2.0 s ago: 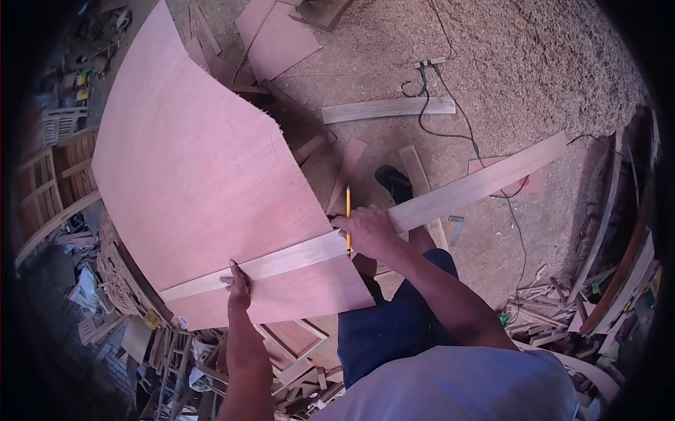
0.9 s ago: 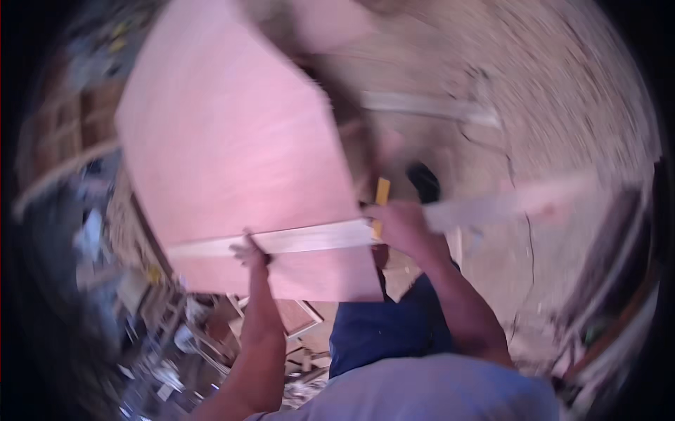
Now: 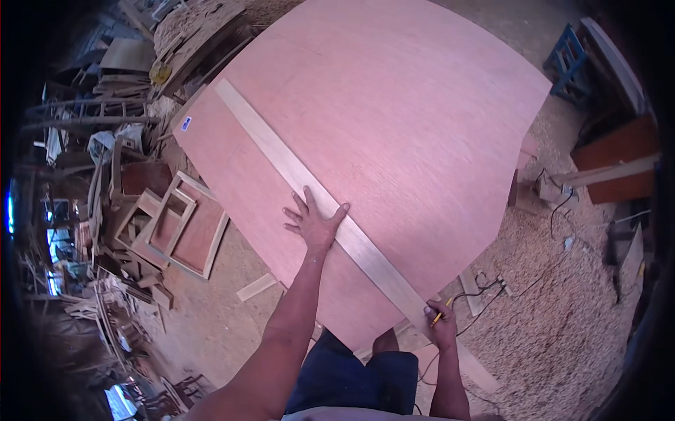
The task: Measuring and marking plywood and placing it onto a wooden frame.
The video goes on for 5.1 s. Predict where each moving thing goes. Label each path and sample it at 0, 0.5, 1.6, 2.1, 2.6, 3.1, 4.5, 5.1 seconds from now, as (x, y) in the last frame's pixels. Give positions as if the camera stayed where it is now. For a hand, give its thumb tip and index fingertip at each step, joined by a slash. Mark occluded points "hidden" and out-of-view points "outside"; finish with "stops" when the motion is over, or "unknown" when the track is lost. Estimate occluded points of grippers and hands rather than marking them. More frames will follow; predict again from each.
long pale wooden strip: (353, 242) (376, 213) (354, 230) (381, 266) (379, 272) (382, 276) (367, 247) (336, 201)
yellow pencil: (442, 310) (441, 317) (441, 326) (440, 313) (436, 313) (436, 310) (435, 317) (444, 317)
left hand: (348, 206)/(303, 190) (379, 190)/(339, 161) (330, 172)/(298, 164) (319, 161)/(286, 153) (316, 159)/(281, 154) (316, 158)/(283, 154) (321, 164)/(288, 157) (303, 132)/(271, 132)

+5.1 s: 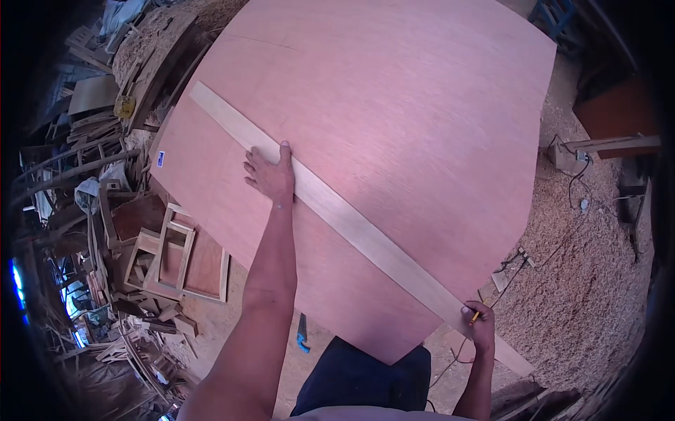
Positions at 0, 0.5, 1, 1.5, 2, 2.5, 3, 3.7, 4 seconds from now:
long pale wooden strip: (343, 218) (337, 212) (336, 210) (337, 210) (339, 205) (319, 197) (315, 195) (341, 213) (359, 230)
yellow pencil: (476, 316) (477, 316) (478, 316) (476, 313) (483, 314) (359, 166) (257, 112) (335, 172) (428, 259)
right hand: (464, 310)/(464, 307) (465, 312)/(464, 307) (466, 313)/(466, 308) (465, 311)/(465, 305) (471, 313)/(470, 305) (351, 164)/(350, 162) (251, 113)/(252, 111) (333, 175)/(332, 171) (427, 261)/(423, 254)

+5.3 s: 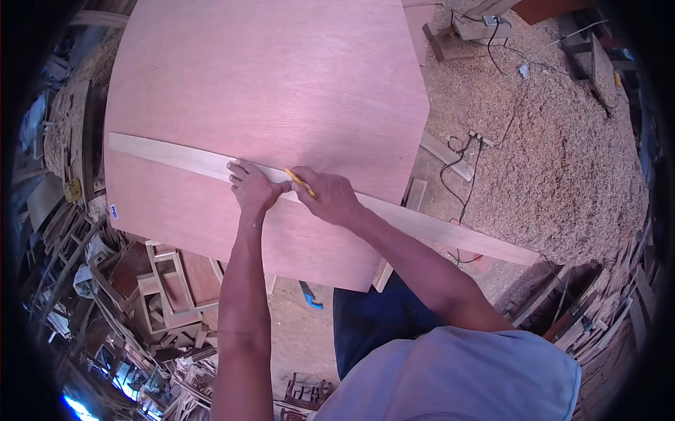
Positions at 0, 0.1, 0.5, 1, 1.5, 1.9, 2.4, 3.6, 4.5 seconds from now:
long pale wooden strip: (290, 187) (297, 190) (324, 199) (330, 203) (305, 184) (288, 219) (281, 270) (311, 274) (315, 273)
yellow pencil: (301, 183) (300, 175) (408, 206) (426, 208) (438, 215) (415, 256) (398, 291) (386, 284) (388, 285)
right hand: (297, 189)/(294, 173) (298, 177)/(295, 165) (411, 211)/(404, 203) (429, 212)/(426, 204) (421, 212)/(428, 215) (400, 251)/(407, 259) (384, 290)/(394, 290) (374, 287)/(378, 282) (375, 287)/(378, 281)

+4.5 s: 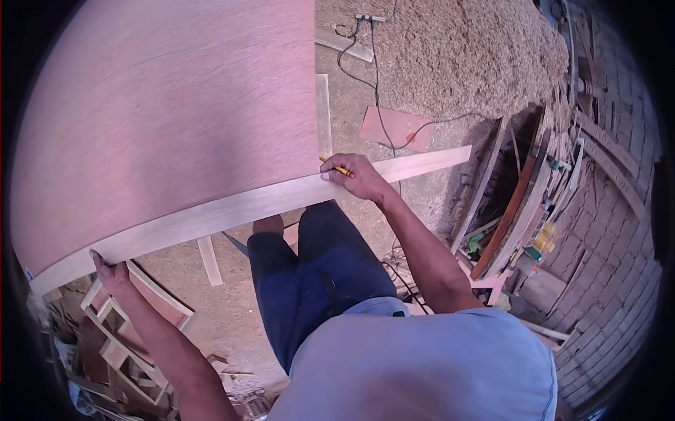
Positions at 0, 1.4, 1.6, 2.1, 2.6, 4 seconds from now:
long pale wooden strip: (243, 207) (267, 189) (269, 189) (263, 191) (264, 192) (269, 192)
yellow pencil: (337, 167) (309, 170) (310, 173) (309, 171) (310, 168) (315, 165)
left hand: (90, 249)/(94, 242) (145, 217)/(152, 207) (143, 218)/(150, 212) (141, 218)/(149, 214) (140, 221)/(147, 215) (150, 217)/(155, 212)
right hand: (323, 177)/(323, 171) (304, 176)/(301, 167) (308, 177)/(301, 167) (314, 173)/(303, 169) stops

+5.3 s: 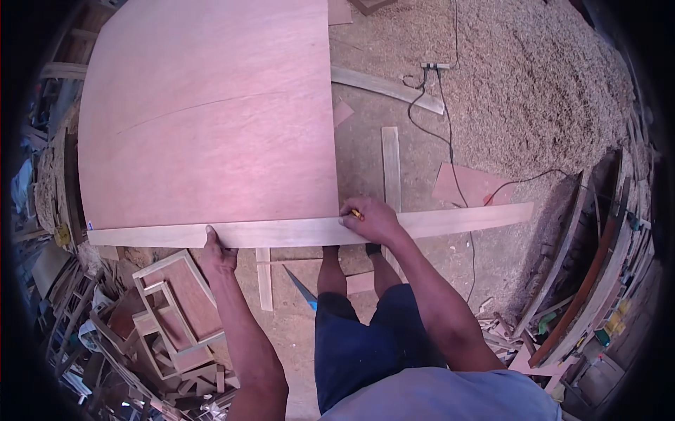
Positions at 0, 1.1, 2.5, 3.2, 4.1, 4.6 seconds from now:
long pale wooden strip: (301, 233) (189, 231) (183, 235) (174, 222) stops
yellow pencil: (355, 213) (380, 199) (375, 209) (362, 219) stops
left hand: (206, 225)/(214, 221) (143, 232)/(143, 234) (138, 237)/(139, 234) (132, 216)/(128, 222) (131, 214)/(123, 214) (129, 213)/(121, 213)
right hand: (345, 220)/(346, 215) (369, 208)/(368, 208) (363, 216)/(364, 216) (350, 227)/(350, 227) stops

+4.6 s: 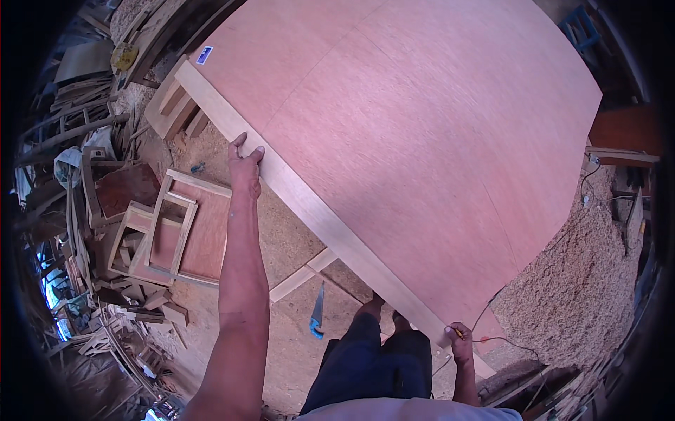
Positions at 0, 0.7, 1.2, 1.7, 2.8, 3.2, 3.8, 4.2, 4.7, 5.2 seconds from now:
long pale wooden strip: (316, 216) (322, 222) (382, 280) (394, 293) (339, 225) (328, 215) (350, 242) (385, 278) (393, 287) (399, 286)
yellow pencil: (460, 333) (459, 333) (453, 330) (447, 325) (309, 173) (280, 144) (360, 222) (442, 316) (458, 334) (463, 335)
left hand: (263, 148)/(247, 133) (265, 151)/(244, 138) (376, 263)/(334, 243) (384, 276)/(341, 253) (397, 278)/(356, 258) (396, 279)/(358, 261) (396, 281)/(356, 259) (392, 277)/(349, 254) (384, 272)/(342, 250) (388, 269)/(348, 245)
right hand: (446, 331)/(448, 330) (447, 330)/(448, 331) (444, 325)/(445, 327) (438, 322)/(437, 321) (311, 181)/(309, 166) (282, 150)/(278, 141) (366, 228)/(358, 220) (447, 322)/(442, 313) (462, 341)/(457, 332) (467, 343)/(463, 334)

